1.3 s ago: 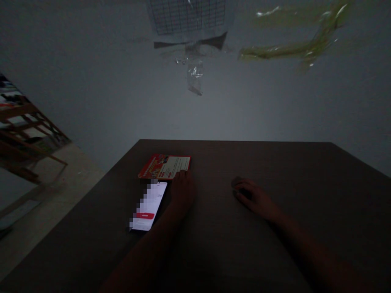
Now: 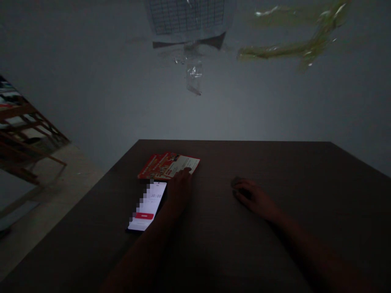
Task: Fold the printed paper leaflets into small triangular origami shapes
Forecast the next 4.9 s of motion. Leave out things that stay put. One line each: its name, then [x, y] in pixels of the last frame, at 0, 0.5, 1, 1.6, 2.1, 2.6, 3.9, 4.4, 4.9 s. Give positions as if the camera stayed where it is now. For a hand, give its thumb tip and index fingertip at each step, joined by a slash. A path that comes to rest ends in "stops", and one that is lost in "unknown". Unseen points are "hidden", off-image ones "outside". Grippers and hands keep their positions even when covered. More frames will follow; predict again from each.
red and blue printed leaflet: [176, 167] [192, 168] [223, 177] [226, 175] [222, 180] [225, 182] [225, 177] [230, 183] [240, 182]
left hand: [189, 176]/[190, 170] [205, 181]/[206, 180] [218, 197]/[222, 195] [215, 196]/[215, 188] [210, 197]/[210, 183] [209, 194]/[209, 187] [213, 192]/[212, 181] [219, 196]/[218, 182] [214, 190]/[211, 176]
right hand: [237, 194]/[234, 191] [237, 194]/[234, 190] [240, 191]/[239, 174] [240, 189]/[238, 191] [240, 194]/[235, 186] [240, 193]/[237, 188] [231, 196]/[228, 181] [238, 191]/[233, 179] [244, 186]/[244, 178]

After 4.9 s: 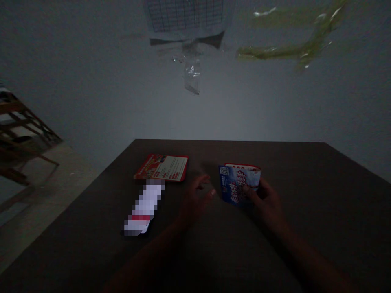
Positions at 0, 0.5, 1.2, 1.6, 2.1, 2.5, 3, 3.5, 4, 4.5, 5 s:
red and blue printed leaflet: [239, 183] [228, 203] [224, 205] stops
left hand: [213, 191]/[209, 176] [215, 190]/[217, 191] [215, 190]/[214, 195] [214, 190]/[212, 197] stops
right hand: [243, 187]/[243, 179] [233, 194]/[230, 191] [230, 194]/[228, 192] [231, 194]/[228, 193] [230, 193]/[228, 192] [231, 194]/[229, 194] [230, 195]/[228, 194] stops

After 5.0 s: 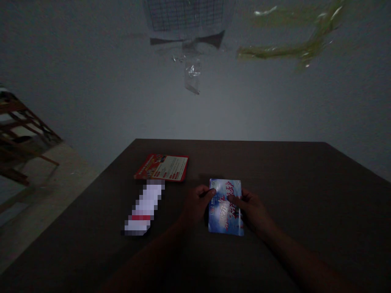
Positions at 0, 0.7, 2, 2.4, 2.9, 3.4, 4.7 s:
right hand: [229, 197]/[227, 193] [229, 198]/[227, 194] [229, 196]/[227, 195] [229, 196]/[227, 195] [227, 197]/[233, 184] [228, 205]/[224, 196] [226, 207]/[223, 201]

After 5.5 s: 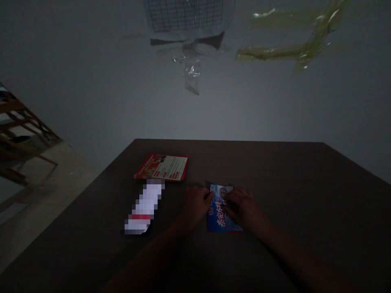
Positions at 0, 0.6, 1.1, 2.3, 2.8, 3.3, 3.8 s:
left hand: [214, 193]/[209, 200] [222, 208]/[222, 211] stops
right hand: [226, 207]/[223, 201] [228, 207]/[223, 202] [228, 204]/[220, 197] [240, 200]/[229, 191] [242, 205]/[233, 200] [244, 217]/[236, 211] [248, 222]/[236, 209]

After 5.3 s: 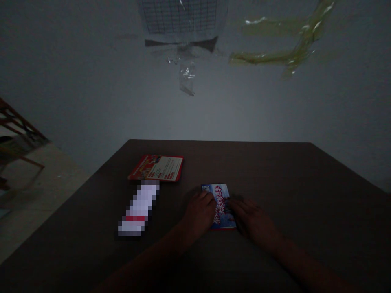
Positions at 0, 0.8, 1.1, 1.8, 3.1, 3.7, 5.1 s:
red and blue printed leaflet: [218, 206] [218, 207] [217, 206] [216, 206] [224, 190] stops
left hand: [216, 208]/[215, 210] [215, 208]/[215, 209] [215, 208]/[215, 210] [214, 206]/[216, 205] [223, 213]/[224, 207] [222, 213]/[223, 206] [220, 212]/[217, 207]
right hand: [237, 216]/[227, 204] [238, 216]/[227, 202] [237, 215]/[227, 201] [236, 215]/[227, 205] [230, 216]/[226, 210] [231, 216]/[225, 210] [234, 215]/[236, 215]

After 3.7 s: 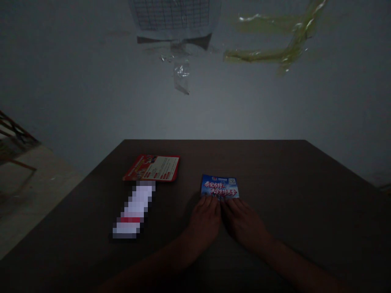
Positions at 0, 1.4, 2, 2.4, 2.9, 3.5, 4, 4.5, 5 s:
red and blue printed leaflet: [220, 190] [220, 190] [217, 189] [218, 189] [218, 190] [217, 188] [214, 176] [214, 193] [217, 196]
left hand: [218, 212]/[219, 205] [216, 211]/[213, 206] [214, 207]/[212, 197] [214, 206]/[212, 198] [214, 206]/[212, 198] [208, 200]/[213, 197] [202, 186]/[204, 185] [206, 190]/[204, 187] [205, 192]/[205, 185]
right hand: [227, 215]/[221, 209] [230, 213]/[232, 213] [233, 206]/[232, 199] [234, 206]/[233, 196] [237, 202]/[233, 197] [238, 202]/[235, 196] [238, 197]/[246, 177] [238, 203]/[228, 190] [233, 215]/[223, 197]

